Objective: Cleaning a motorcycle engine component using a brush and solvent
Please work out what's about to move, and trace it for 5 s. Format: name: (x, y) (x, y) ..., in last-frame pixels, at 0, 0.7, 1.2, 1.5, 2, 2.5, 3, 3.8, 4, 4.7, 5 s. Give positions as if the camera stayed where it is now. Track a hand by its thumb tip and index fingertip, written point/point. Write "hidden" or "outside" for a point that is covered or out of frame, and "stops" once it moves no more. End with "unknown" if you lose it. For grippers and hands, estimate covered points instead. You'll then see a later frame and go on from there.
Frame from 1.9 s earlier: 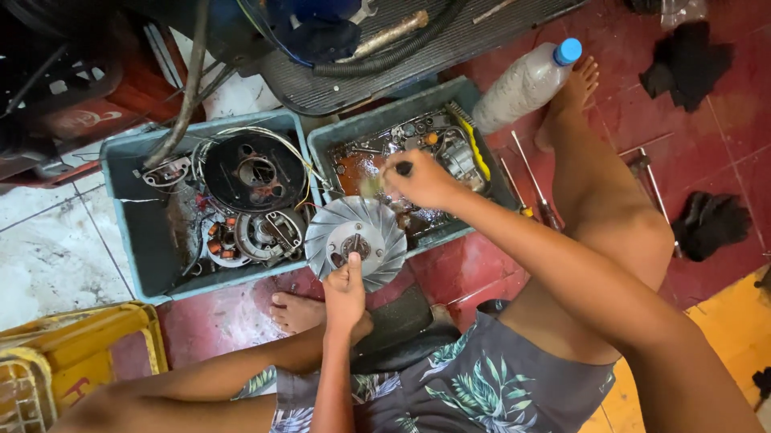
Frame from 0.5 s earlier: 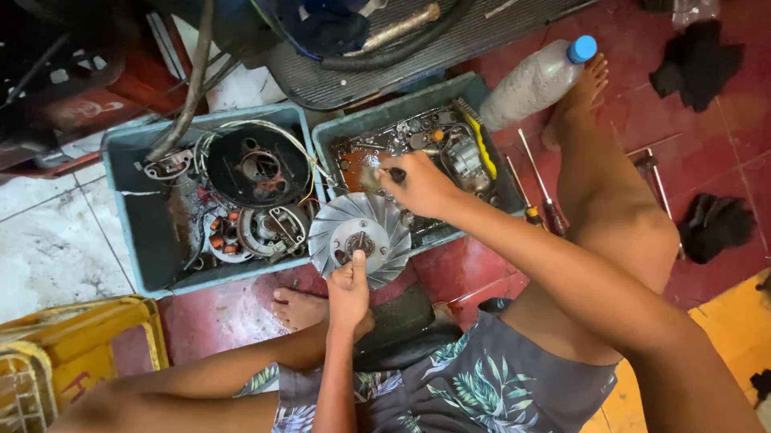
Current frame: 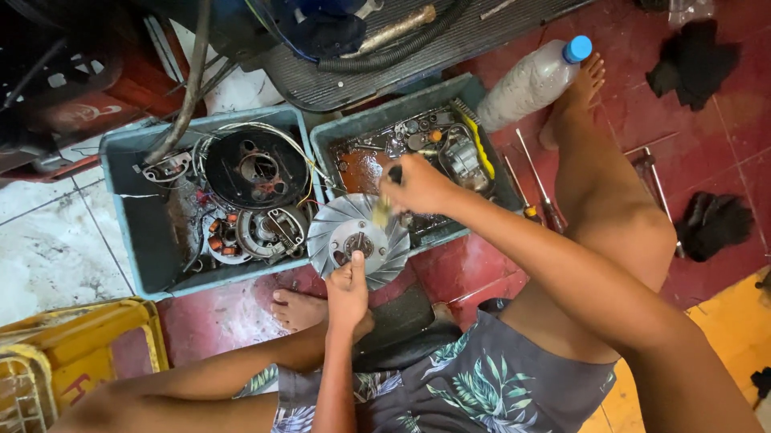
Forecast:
small black-handled brush: (387, 198) (386, 193) (384, 199) (386, 179) (388, 198) (391, 202) (379, 196) (375, 178) (389, 209) (376, 177) (387, 195)
right hand: (381, 190)/(382, 195) (381, 191)/(383, 194) (380, 204)/(378, 207) (384, 180)/(382, 179) (390, 218)/(387, 215) (413, 198)/(413, 198) (393, 191)/(396, 196) (397, 184)/(396, 188) (397, 199)/(399, 200) (393, 177)/(394, 182) (399, 180)/(397, 180)

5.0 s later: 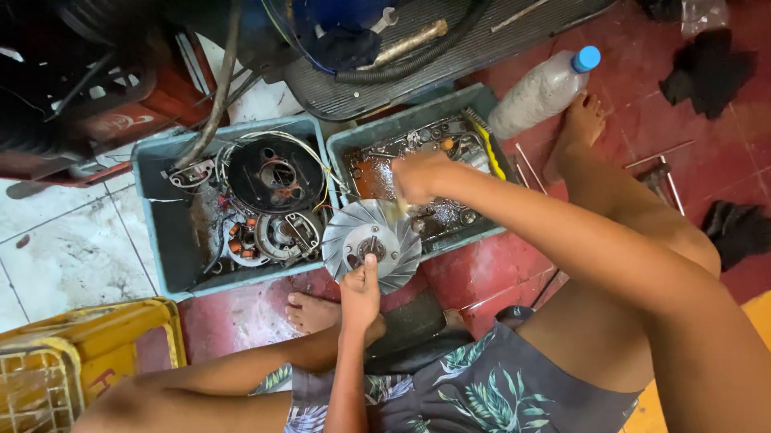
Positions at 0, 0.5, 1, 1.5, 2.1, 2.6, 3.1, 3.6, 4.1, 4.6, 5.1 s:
small black-handled brush: (399, 201) (401, 197) (407, 197) (397, 188) (404, 208) (403, 209) (396, 194) (396, 198) (400, 200) (400, 194) (393, 181)
right hand: (410, 186)/(408, 186) (412, 190)/(415, 194) (415, 190)/(416, 194) (415, 190)/(409, 189) (409, 203)/(407, 204) (410, 208)/(406, 213) (404, 196)/(402, 193) (404, 191)/(400, 196) (410, 190)/(410, 195) (412, 189)/(410, 195) (405, 178)/(400, 182)

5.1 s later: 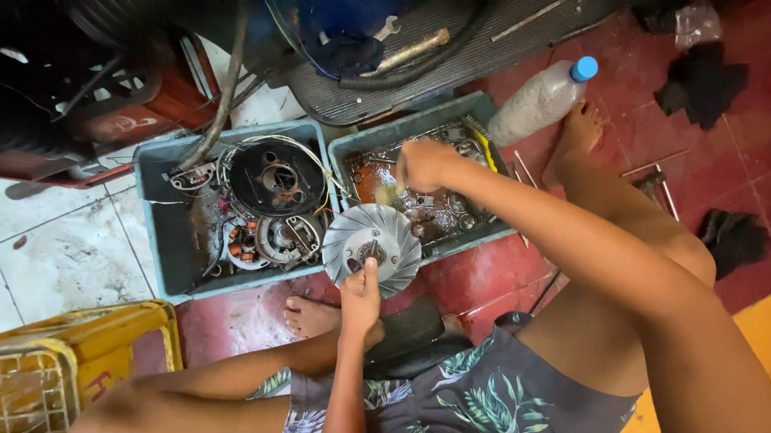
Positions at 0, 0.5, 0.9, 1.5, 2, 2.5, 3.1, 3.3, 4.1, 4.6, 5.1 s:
small black-handled brush: (395, 185) (390, 178) (406, 214) (391, 197) (399, 206) (402, 205) (395, 202) (408, 210) (395, 209) (392, 203) (388, 203)
right hand: (407, 182)/(402, 187) (404, 176)/(403, 177) (412, 209)/(410, 213) (402, 186)/(402, 192) (412, 197)/(411, 200) (413, 198)/(410, 205) (407, 192)/(407, 195) (413, 204)/(409, 212) (399, 204)/(398, 207) (401, 206)/(395, 197) (383, 223)/(381, 212)

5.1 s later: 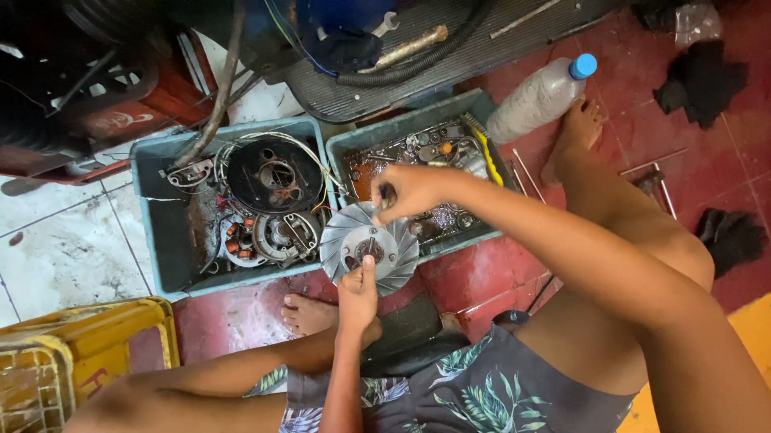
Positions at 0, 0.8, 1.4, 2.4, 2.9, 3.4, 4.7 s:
small black-handled brush: (385, 201) (380, 191) (375, 177) (381, 201) (384, 190) stops
thin metal pick tool: (370, 249) (369, 249) (369, 249) (364, 268) stops
right hand: (380, 221)/(379, 209) (375, 202)/(373, 199) (370, 179)/(367, 180) (371, 211)/(377, 212) (379, 198)/(379, 197) (385, 193)/(380, 193) (388, 192)/(384, 196)

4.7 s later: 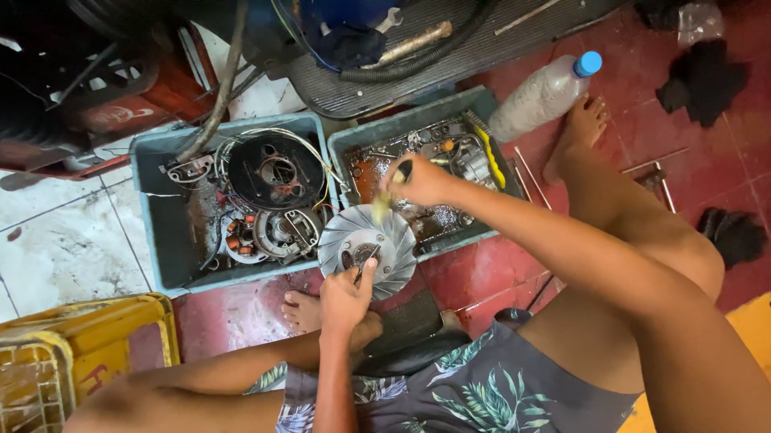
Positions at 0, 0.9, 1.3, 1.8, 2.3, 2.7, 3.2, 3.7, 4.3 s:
small black-handled brush: (392, 190) (389, 188) (393, 206) (394, 211) (392, 206) (393, 185) (393, 198) (395, 208) (394, 206)
right hand: (390, 190)/(386, 194) (389, 193)/(383, 198) (388, 211)/(387, 216) (388, 216)/(385, 219) (389, 216)/(385, 223) (390, 192)/(384, 194) (388, 201)/(386, 202) (390, 218)/(386, 223) (392, 212)/(383, 211)

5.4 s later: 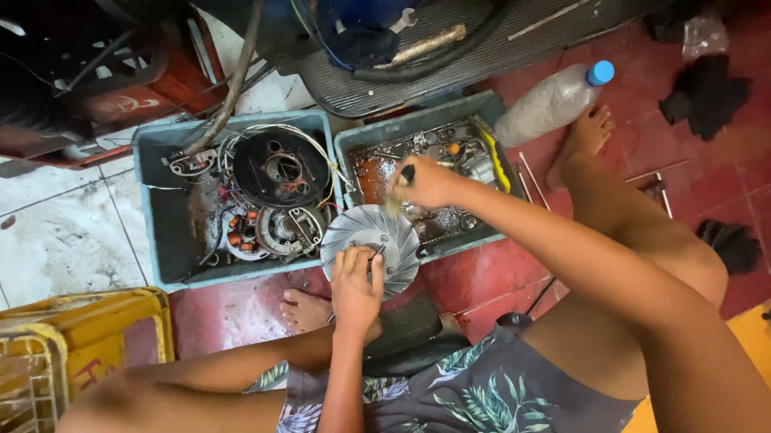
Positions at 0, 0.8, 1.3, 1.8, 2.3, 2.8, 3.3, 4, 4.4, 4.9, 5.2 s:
small black-handled brush: (400, 190) (397, 189) (399, 206) (400, 192) (396, 193) (394, 195) (398, 207) (402, 205) (399, 198) (399, 187) (398, 191)
thin metal pick tool: (367, 267) (367, 266) (367, 267) (368, 265) (354, 286) (352, 289) (352, 287) (354, 288) (364, 272) stops
left hand: (377, 257)/(375, 262) (379, 255)/(374, 260) (379, 255)/(374, 259) (381, 256)/(374, 260) (398, 261)/(378, 250) (396, 258)/(377, 250) (380, 254)/(377, 252) (384, 254)/(369, 259) (385, 253)/(369, 276) stops
right hand: (394, 195)/(390, 196) (391, 189)/(389, 188) (397, 208)/(392, 210) (388, 199)/(387, 205) (391, 173)/(400, 174) (383, 194)/(388, 190) (393, 204)/(392, 207) (400, 211)/(393, 217) (398, 195)/(392, 194) (394, 193)/(387, 192) (392, 185)/(388, 191)

